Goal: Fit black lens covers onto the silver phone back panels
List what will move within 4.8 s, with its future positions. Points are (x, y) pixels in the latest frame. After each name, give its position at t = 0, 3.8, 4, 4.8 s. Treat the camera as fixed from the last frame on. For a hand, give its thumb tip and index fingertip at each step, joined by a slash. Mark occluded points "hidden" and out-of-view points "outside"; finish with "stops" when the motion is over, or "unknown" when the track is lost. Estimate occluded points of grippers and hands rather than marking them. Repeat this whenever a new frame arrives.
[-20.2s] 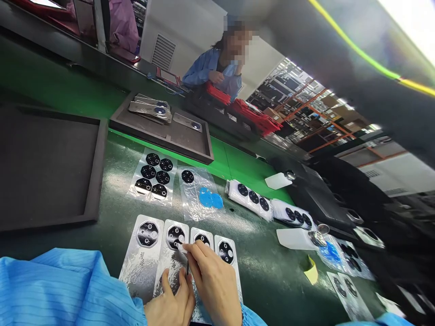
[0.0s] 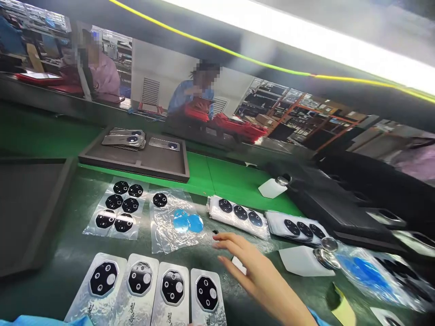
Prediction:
small black sticky piece: (215, 233) outside (254, 319) (249, 313)
right hand: (222, 255)/(212, 248) outside (256, 322)/(252, 321) (249, 319)/(247, 322)

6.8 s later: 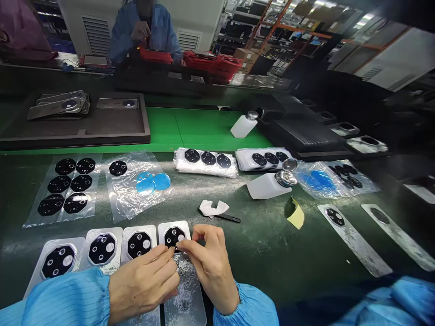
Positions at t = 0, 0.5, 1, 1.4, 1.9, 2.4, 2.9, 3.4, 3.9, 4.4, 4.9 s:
small black sticky piece: (175, 247) (174, 247) (185, 241) (175, 246) (178, 246) (176, 247) (176, 247) (202, 235) (202, 232) (201, 229) (197, 231)
left hand: (178, 281)/(172, 276) (178, 281)/(173, 274) (179, 281)/(173, 275) (179, 280)/(174, 274) (180, 277)/(174, 274) (177, 277)/(173, 274) (177, 277)/(172, 276) (177, 278)/(172, 275) (169, 267)/(165, 273) (166, 268)/(164, 271) (166, 266)/(165, 269)
right hand: (192, 241)/(179, 243) (188, 241)/(177, 245) (196, 235)/(186, 237) (190, 239)/(179, 244) (191, 239)/(180, 243) (188, 239)/(179, 243) (188, 239)/(178, 243) (208, 228)/(202, 239) (216, 229)/(216, 246) (201, 229)/(201, 231) (200, 230)/(198, 225)

